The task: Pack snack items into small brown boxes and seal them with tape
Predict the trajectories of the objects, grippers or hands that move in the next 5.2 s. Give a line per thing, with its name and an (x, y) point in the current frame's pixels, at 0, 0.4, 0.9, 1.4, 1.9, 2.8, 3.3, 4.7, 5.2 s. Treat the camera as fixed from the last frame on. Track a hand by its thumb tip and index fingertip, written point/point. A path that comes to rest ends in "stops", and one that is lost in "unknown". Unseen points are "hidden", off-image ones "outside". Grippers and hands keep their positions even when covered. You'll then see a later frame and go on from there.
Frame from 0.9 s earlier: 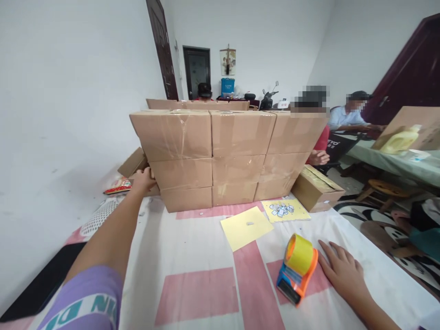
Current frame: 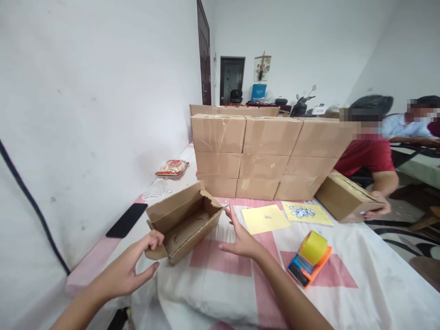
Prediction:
small brown cardboard box with flaps: (187, 223) (192, 214) (197, 206) (201, 199) (202, 214) (203, 217) (206, 213) (203, 216) (206, 211)
red and white snack bag: (173, 169) (173, 169) (173, 169) (172, 163) (180, 169) (204, 187) (193, 176) (214, 186) (204, 203)
left hand: (155, 265)/(154, 253) (157, 226)/(150, 228) (166, 188)/(168, 188) (162, 162)/(164, 161) unknown
right hand: (218, 249)/(231, 204) (217, 230)/(223, 199) unknown

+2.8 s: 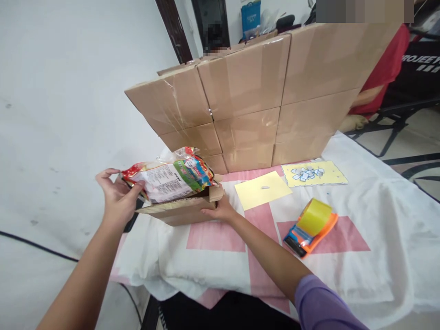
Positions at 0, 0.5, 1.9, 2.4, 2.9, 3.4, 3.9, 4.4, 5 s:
small brown cardboard box with flaps: (182, 207) (184, 203) (180, 207) (182, 202) (182, 199) (182, 199) stops
red and white snack bag: (170, 178) (147, 170) (168, 179) (178, 194) (191, 196) (194, 193) (189, 190) (188, 191) (184, 198)
left hand: (147, 185)/(116, 175) (130, 185)/(94, 185) (139, 178)/(117, 173) (156, 199)/(145, 200) (184, 199)/(183, 198) (193, 198)/(198, 187) (189, 192)/(189, 180) (200, 195)/(201, 185) (175, 202)/(174, 207)

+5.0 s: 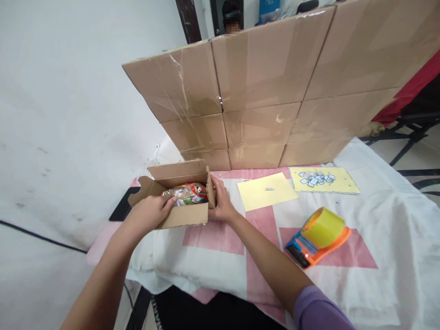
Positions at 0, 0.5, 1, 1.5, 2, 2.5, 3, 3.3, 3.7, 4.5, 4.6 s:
small brown cardboard box with flaps: (177, 194) (178, 193) (184, 192) (182, 195) (184, 195) (207, 216) (208, 222) stops
red and white snack bag: (184, 194) (167, 189) (167, 189) hidden hidden hidden hidden hidden hidden hidden hidden
orange and blue tape dispenser with yellow roll: (319, 237) (319, 237) (319, 237) (319, 237) (319, 237) (319, 237) (313, 241) (310, 237) (304, 236) stops
left hand: (174, 196)/(172, 201) (143, 198)/(132, 179) (161, 192)/(147, 175) (174, 202)/(177, 187) (184, 209)/(183, 189) (211, 227)/(208, 207) (210, 227)/(208, 210) (222, 225)/(210, 212) (221, 231)/(210, 209) stops
right hand: (199, 211)/(211, 174) (204, 205)/(196, 188) (204, 193)/(212, 164) (197, 204)/(196, 187) (193, 215)/(198, 192) (230, 228)/(229, 211) (322, 243)/(332, 240) (318, 234)/(311, 237) (316, 236)/(306, 227) stops

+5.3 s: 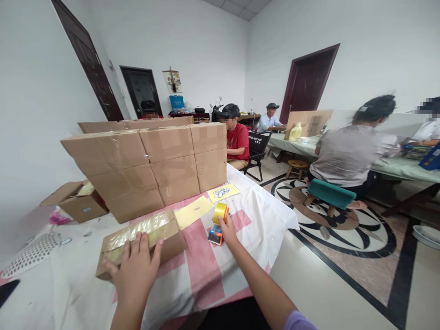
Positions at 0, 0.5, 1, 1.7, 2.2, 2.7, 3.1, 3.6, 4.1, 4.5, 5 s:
orange and blue tape dispenser with yellow roll: (219, 224) (218, 223) (219, 223) (220, 227) (217, 228) (222, 228) (220, 236) (225, 246) (228, 250) (232, 232) (220, 221)
strip of clear tape: hidden hidden hidden hidden hidden (218, 252) (217, 274) (218, 285) (219, 288) (167, 287) (158, 266)
left hand: (156, 242)/(145, 233) (156, 241)/(146, 232) (156, 240)/(147, 234) (213, 239)/(210, 239) (218, 237)/(218, 244) (221, 257)/(217, 268) (220, 264)/(215, 277) (221, 275)/(215, 289) (220, 278)/(217, 293) (170, 280)/(165, 283) (165, 267)/(155, 254)
right hand: (218, 215)/(217, 215) (218, 215)/(217, 215) (218, 215)/(217, 215) (225, 217)/(220, 224) (223, 220)/(219, 230) (230, 215)/(226, 227) (221, 221)/(221, 228) (231, 225)/(225, 232) (233, 226)/(229, 235) (241, 217)/(233, 222) (222, 210)/(221, 213)

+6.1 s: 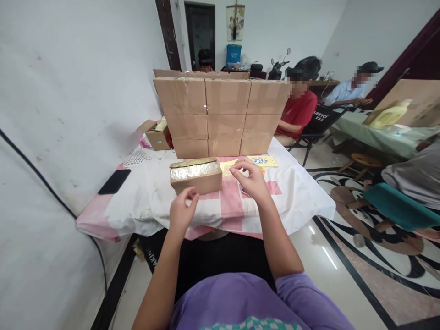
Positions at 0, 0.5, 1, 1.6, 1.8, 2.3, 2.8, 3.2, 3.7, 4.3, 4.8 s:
strip of clear tape: (225, 171) (205, 157) (214, 155) (211, 164) (211, 163) (212, 166) (213, 165) (213, 165) (216, 166) (219, 166) (232, 159)
left hand: (198, 194)/(195, 187) (193, 182)/(185, 166) (193, 182)/(185, 167) stops
right hand: (230, 169)/(230, 173) (209, 157)/(210, 160) (214, 153)/(216, 156) (211, 162)/(213, 164) (212, 162)/(213, 164) (211, 164)/(213, 165) (211, 164)/(213, 163) (211, 164)/(213, 163) (213, 163)/(213, 167) (218, 164)/(216, 168) (238, 156)/(235, 160)

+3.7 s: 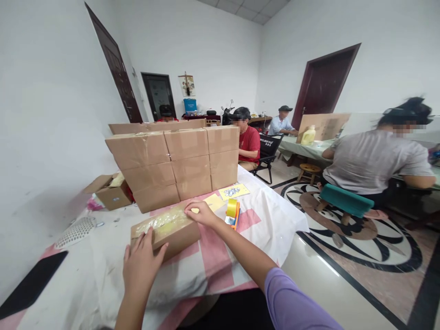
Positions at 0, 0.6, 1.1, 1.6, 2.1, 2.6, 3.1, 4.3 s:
strip of clear tape: (187, 214) (189, 214) (201, 203) (203, 201) (196, 215) (194, 226) (201, 231) (202, 233)
left hand: (161, 241)/(150, 229) (160, 244)/(151, 229) (161, 242)/(151, 229) (162, 242)/(151, 229) (178, 230)/(171, 223) (194, 233)/(191, 235) (200, 236)/(197, 236) (202, 244)/(198, 248)
right hand: (183, 212)/(184, 215) (187, 213)/(187, 217) (207, 199)/(204, 203) (208, 195)/(211, 197) (199, 214)/(200, 215) (198, 223)/(197, 225) (203, 225)/(200, 228) (209, 228)/(205, 223)

